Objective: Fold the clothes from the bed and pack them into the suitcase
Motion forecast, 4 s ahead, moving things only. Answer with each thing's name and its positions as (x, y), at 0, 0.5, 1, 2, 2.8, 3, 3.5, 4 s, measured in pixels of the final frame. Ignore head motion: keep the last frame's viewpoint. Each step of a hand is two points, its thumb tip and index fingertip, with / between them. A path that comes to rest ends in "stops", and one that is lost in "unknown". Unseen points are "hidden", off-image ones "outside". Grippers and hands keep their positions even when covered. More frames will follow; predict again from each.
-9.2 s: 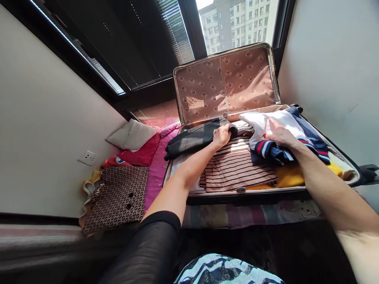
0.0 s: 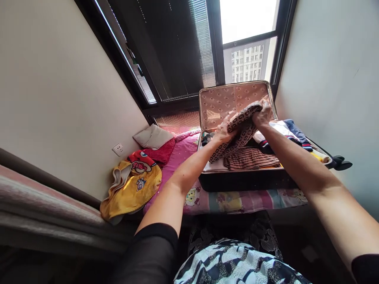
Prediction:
brown geometric-patterned garment with black buttons: (238, 129) (241, 93) (242, 145) (235, 149) (233, 152) (232, 151) (236, 147) (237, 145)
left hand: (236, 130)/(231, 114) (220, 120)/(218, 109) (230, 160)/(231, 153) (217, 170)/(225, 152) (243, 139)/(240, 133) (241, 138)/(239, 131) (210, 152)/(200, 146) (215, 148)/(210, 145)
right hand: (252, 108)/(257, 99) (242, 66)/(243, 57) (277, 150)/(269, 140) (242, 138)/(245, 134) (243, 145)/(244, 138) (242, 144)/(244, 138) (251, 135)/(256, 129) (251, 140)/(256, 133)

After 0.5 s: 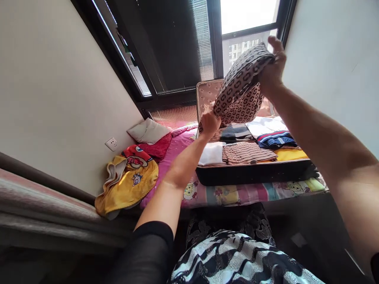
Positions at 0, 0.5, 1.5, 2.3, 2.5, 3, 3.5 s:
brown geometric-patterned garment with black buttons: (242, 87) (240, 140) (233, 144) (230, 147) (230, 146) (233, 142) (235, 140)
left hand: (219, 114)/(217, 103) (228, 155)/(230, 148) (215, 164)/(223, 147) (241, 134)/(237, 128) (239, 133)/(237, 126) (208, 147)/(198, 140) (213, 143)/(208, 139)
right hand: (244, 58)/(245, 48) (274, 145)/(267, 136) (240, 133)/(242, 129) (241, 140)/(242, 134) (240, 139)/(242, 133) (249, 130)/(254, 124) (249, 135)/(254, 128)

